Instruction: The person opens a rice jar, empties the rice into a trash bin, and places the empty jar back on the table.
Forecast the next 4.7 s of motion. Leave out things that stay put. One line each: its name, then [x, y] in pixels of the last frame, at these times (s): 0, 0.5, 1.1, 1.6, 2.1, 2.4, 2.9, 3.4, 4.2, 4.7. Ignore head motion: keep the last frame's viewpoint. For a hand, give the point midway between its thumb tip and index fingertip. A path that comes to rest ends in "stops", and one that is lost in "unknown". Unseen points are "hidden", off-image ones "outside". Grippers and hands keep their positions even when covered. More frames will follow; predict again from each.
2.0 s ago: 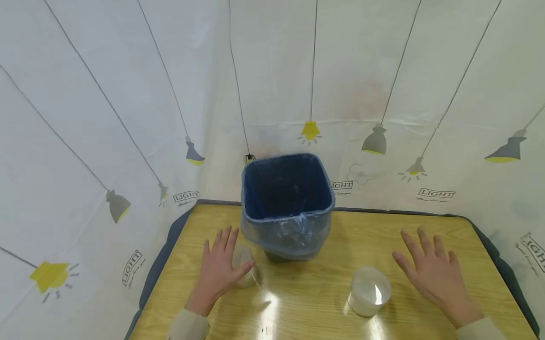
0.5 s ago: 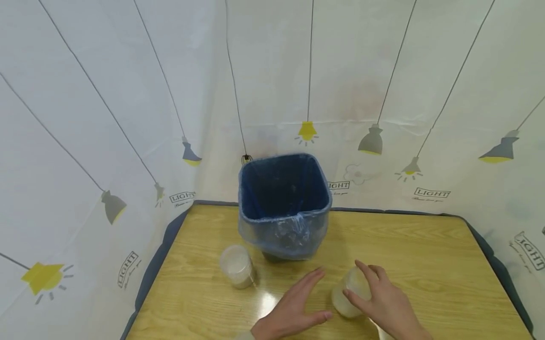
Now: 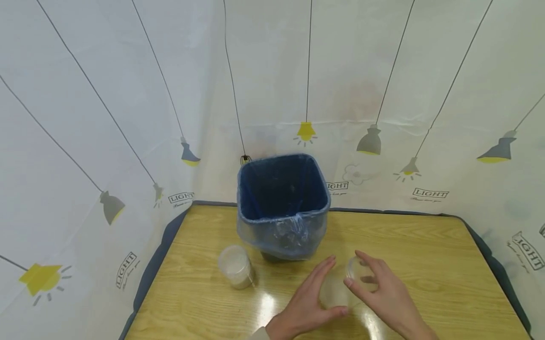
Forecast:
clear plastic rice jar: [340, 288] [340, 282] [340, 279] [338, 282] [336, 282] [337, 288] [335, 276] [332, 282] stops
right hand: [348, 259] [347, 254] [346, 249] [341, 252] [339, 256] [337, 260] [337, 252] [334, 267] [338, 259] [337, 271]

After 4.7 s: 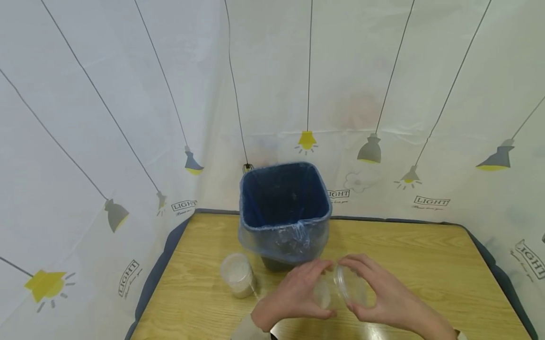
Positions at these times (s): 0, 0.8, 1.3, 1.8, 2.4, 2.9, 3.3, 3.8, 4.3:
clear round jar lid: [351, 284] [351, 277] [352, 286] [349, 279] [347, 288] [350, 278] [348, 281] [365, 269] [362, 287]
right hand: [339, 278] [338, 261] [339, 277] [338, 263] [337, 281] [337, 263] [337, 272] [354, 253] [350, 277]

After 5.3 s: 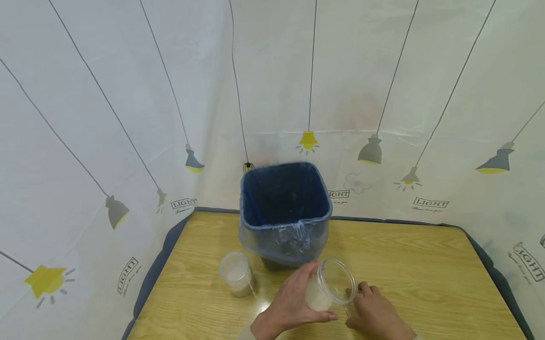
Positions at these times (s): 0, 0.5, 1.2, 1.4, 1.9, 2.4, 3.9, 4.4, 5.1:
clear plastic rice jar: [330, 287] [330, 287] [327, 286] [326, 286] [325, 286] [324, 286] [276, 218] [285, 195] [298, 189]
blue trash bin with plastic liner: [285, 215] [285, 215] [285, 215] [285, 215] [284, 216] [302, 219] [338, 219] stops
right hand: [344, 302] [346, 293] [353, 220] [341, 203] [321, 202] [344, 207] [377, 201] stops

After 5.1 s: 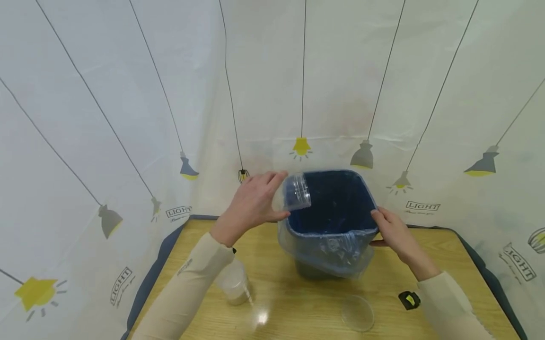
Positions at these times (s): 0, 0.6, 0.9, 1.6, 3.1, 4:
clear plastic rice jar: [290, 194] [297, 194] [300, 197] [302, 199] [297, 202] [298, 202]

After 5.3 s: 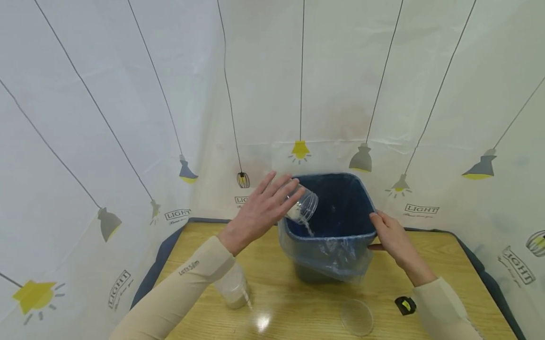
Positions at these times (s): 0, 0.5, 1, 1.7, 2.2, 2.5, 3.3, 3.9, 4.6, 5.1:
clear plastic rice jar: [300, 203] [303, 204] [306, 202] [300, 206] [301, 205] [300, 206] [284, 204] [260, 226] [256, 255] [269, 282]
left hand: [291, 198] [292, 196] [298, 194] [292, 194] [293, 197] [290, 198] [279, 204] [263, 222] [262, 251] [273, 275]

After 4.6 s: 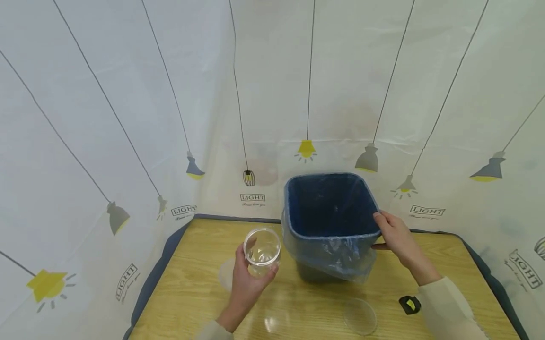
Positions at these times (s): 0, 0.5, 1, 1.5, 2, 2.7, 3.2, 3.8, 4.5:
clear plastic rice jar: [261, 252] [273, 279] [274, 288] [277, 288] stops
small frosted jar of white grains: [228, 279] [228, 279] [228, 279] [228, 279] [228, 279] [235, 283] [236, 281] [235, 268] [282, 273]
left hand: [267, 249] [278, 272] [278, 280] [277, 283] [265, 286] [237, 272] [242, 276] [240, 264] [281, 269]
right hand: [370, 210] [370, 210] [375, 210] [393, 219] [398, 225] [399, 233] [401, 240] [402, 239] [390, 239]

